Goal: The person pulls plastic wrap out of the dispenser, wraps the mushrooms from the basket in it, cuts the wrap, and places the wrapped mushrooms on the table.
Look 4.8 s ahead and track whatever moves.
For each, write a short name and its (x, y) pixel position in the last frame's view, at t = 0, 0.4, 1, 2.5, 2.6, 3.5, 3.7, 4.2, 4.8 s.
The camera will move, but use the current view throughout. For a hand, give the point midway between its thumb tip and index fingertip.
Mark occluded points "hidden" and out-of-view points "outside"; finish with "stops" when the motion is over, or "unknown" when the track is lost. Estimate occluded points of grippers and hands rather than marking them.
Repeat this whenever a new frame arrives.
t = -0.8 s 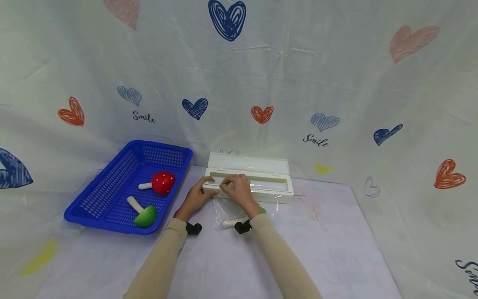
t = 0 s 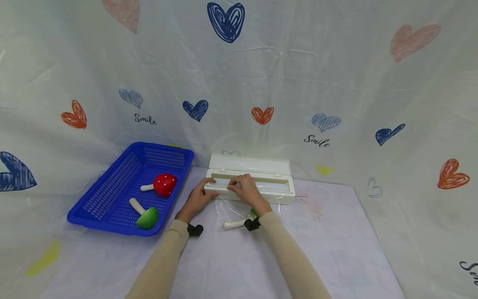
green toy mushroom with white stem: (243, 222) (243, 222) (243, 222) (243, 222) (243, 222) (243, 222) (243, 222) (243, 222) (256, 226)
clear plastic wrap sheet: (232, 213) (232, 213) (232, 213) (232, 213) (232, 213) (232, 213) (232, 213) (232, 213) (257, 225)
left hand: (213, 187) (214, 188) (214, 188) (213, 188) (214, 188) (212, 188) (211, 189) (206, 182) (231, 229)
right hand: (225, 188) (240, 190) (250, 191) (283, 193) (284, 193) (288, 193) (289, 194) (289, 195) (263, 229)

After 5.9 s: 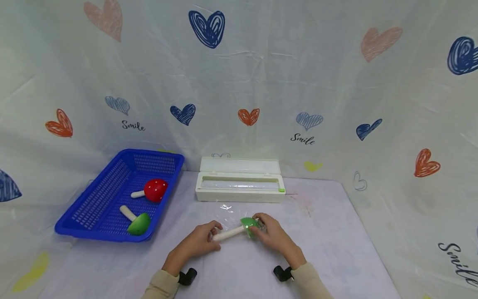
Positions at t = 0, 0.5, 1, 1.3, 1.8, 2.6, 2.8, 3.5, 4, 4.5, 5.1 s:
green toy mushroom with white stem: (243, 228) (241, 226) (239, 223) (239, 224) (239, 223) (240, 224) (241, 224) (253, 226) (266, 222) (279, 214) (298, 205)
clear plastic wrap sheet: (233, 222) (232, 221) (233, 221) (233, 223) (233, 222) (235, 224) (236, 225) (250, 228) (263, 223) (276, 216) (295, 208)
left hand: (219, 242) (216, 239) (214, 235) (214, 235) (211, 234) (214, 236) (214, 236) (226, 236) (239, 232) (255, 227) (277, 226)
right hand: (248, 226) (251, 219) (251, 224) (251, 223) (251, 222) (252, 219) (253, 220) (265, 218) (278, 212) (293, 209) (312, 201)

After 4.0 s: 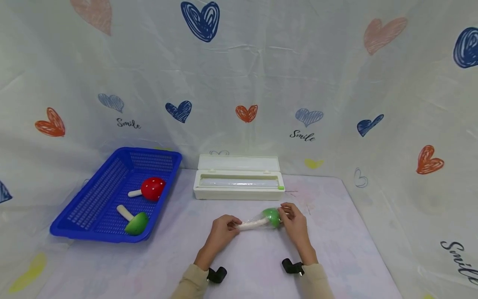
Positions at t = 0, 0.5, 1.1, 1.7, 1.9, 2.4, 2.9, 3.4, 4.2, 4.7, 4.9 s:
green toy mushroom with white stem: (265, 220) (278, 212) (297, 203) (312, 200) (312, 200) (311, 200) (317, 206) stops
clear plastic wrap sheet: (261, 222) (274, 214) (294, 206) (309, 202) (309, 203) (308, 203) (314, 207) stops
left hand: (238, 231) (254, 225) (276, 224) (296, 229) (294, 228) (276, 211) (232, 191) (214, 190) (212, 186) (212, 185) (210, 181)
right hand: (278, 210) (293, 207) (312, 199) (326, 194) (327, 195) (323, 188) (283, 179) (260, 188) (260, 186) stops

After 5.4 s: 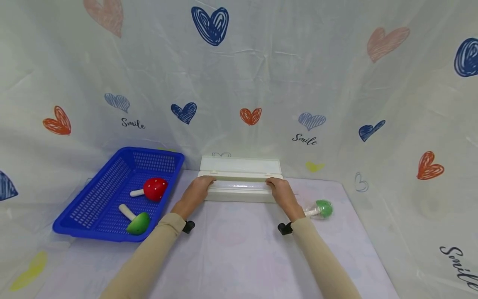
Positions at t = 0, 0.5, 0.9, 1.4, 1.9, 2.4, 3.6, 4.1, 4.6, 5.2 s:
left hand: (209, 183) (207, 185) (208, 183) (207, 187) (206, 185) (205, 183) (202, 185) (202, 188) (201, 191) (199, 192)
right hand: (264, 184) (265, 183) (265, 184) (268, 185) (269, 186) (271, 185) (275, 186) (276, 189) (278, 193) (280, 194)

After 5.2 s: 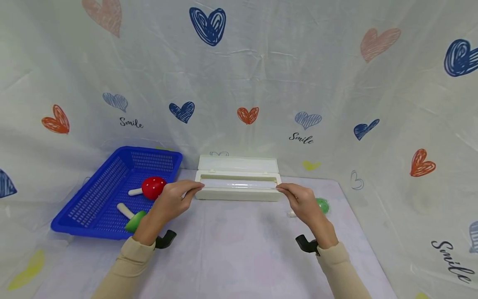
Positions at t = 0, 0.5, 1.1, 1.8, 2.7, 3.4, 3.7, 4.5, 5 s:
clear plastic wrap sheet: (240, 186) (240, 188) (237, 215) stops
left hand: (198, 190) (197, 193) (194, 243) (196, 253) (181, 215) (130, 167) (128, 169) (132, 187) (134, 192)
right hand: (277, 192) (278, 194) (272, 238) (265, 250) (272, 247) stops

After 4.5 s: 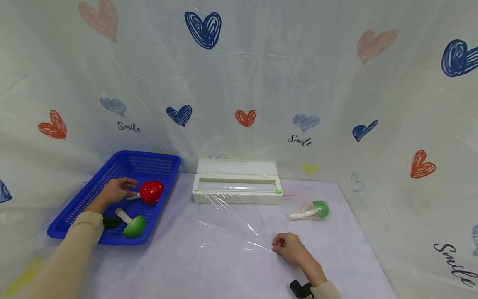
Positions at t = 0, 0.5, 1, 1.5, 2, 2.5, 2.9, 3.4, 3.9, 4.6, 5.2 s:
red spotted toy mushroom: (149, 193) (149, 193) (144, 183) (142, 161) (178, 177) (226, 203) (248, 217) stops
clear plastic wrap sheet: (235, 223) (236, 223) (236, 222) (236, 222) (236, 223) (238, 227) (240, 228) (242, 229) (242, 228) (240, 217) (235, 211)
left hand: (130, 191) (132, 197) (120, 188) (120, 170) (160, 185) (210, 207) (233, 221) (234, 225) stops
right hand: (272, 251) (272, 251) (271, 252) (271, 254) (272, 256) (272, 256) (273, 256) (275, 249) (273, 248) (275, 237) (259, 213)

